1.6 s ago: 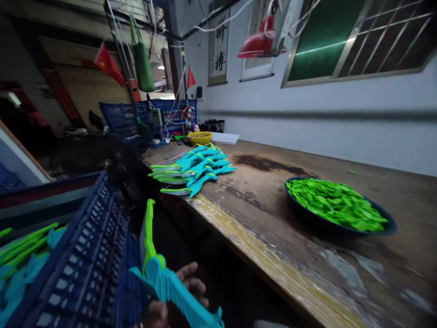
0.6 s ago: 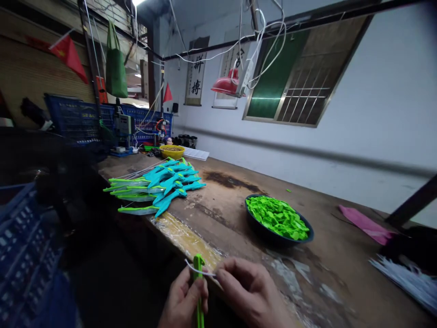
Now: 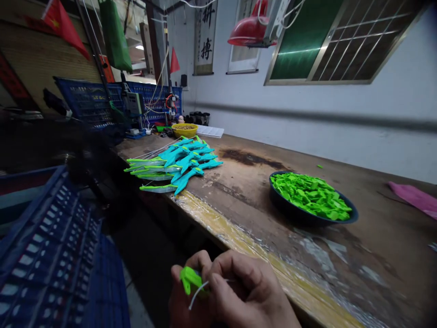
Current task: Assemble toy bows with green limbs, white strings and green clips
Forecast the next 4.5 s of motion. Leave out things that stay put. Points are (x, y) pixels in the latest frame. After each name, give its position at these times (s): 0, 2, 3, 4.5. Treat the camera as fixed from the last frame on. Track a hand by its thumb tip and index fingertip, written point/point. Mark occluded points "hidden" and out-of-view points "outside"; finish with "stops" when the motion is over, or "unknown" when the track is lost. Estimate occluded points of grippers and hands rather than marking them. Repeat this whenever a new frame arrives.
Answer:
teal toy bow with green limbs: (191, 284) hidden (220, 292) (218, 304)
white string: (198, 291) (244, 245) (237, 292) (231, 295)
right hand: (206, 271)/(210, 293) (268, 230)/(259, 239) (249, 274)/(246, 281) (256, 277)/(243, 280)

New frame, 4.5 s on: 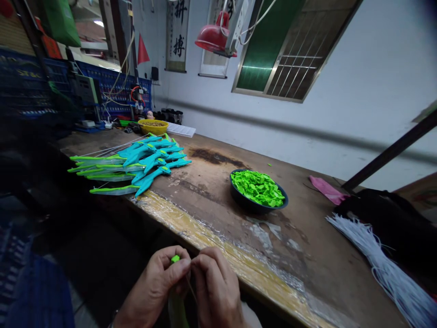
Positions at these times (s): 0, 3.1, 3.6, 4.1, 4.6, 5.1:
teal toy bow with green limbs: (177, 301) (177, 173) stops
teal toy bow with green limbs: hidden hidden hidden (96, 119) (210, 228) (231, 241)
white string: (191, 288) (184, 152) (184, 152) hidden hidden hidden
green plastic clip: hidden hidden hidden hidden (265, 244) (244, 262)

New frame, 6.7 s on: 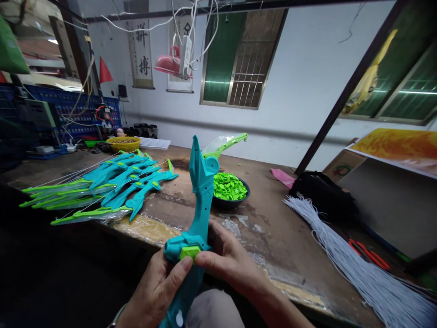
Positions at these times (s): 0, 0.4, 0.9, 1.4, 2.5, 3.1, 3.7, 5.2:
teal toy bow with green limbs: (192, 246) (187, 254) (159, 241) (136, 230) (176, 231) (178, 234) (178, 244) (181, 258)
green plastic clip: hidden hidden hidden (229, 189) (175, 234) (185, 237) (182, 249) (190, 267)
left hand: (192, 252)/(201, 240) (189, 260)/(196, 248) unknown
right hand: (197, 255)/(191, 228) (195, 261)/(191, 242) (207, 201)/(208, 201) (222, 189)/(224, 188) (182, 244)/(177, 245) (179, 243)/(183, 218) (177, 264)/(187, 243) (188, 267)/(190, 247)

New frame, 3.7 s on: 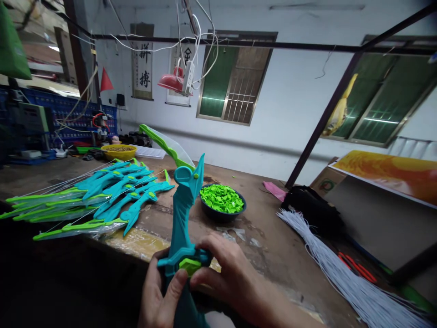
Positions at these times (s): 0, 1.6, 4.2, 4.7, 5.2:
teal toy bow with green limbs: (183, 260) (186, 276) hidden outside outside
green plastic clip: (190, 265) (198, 285) hidden hidden hidden
left hand: (182, 261)/(174, 248) (189, 280)/(178, 264) unknown
right hand: (188, 281)/(195, 258) (199, 284)/(195, 263) unknown

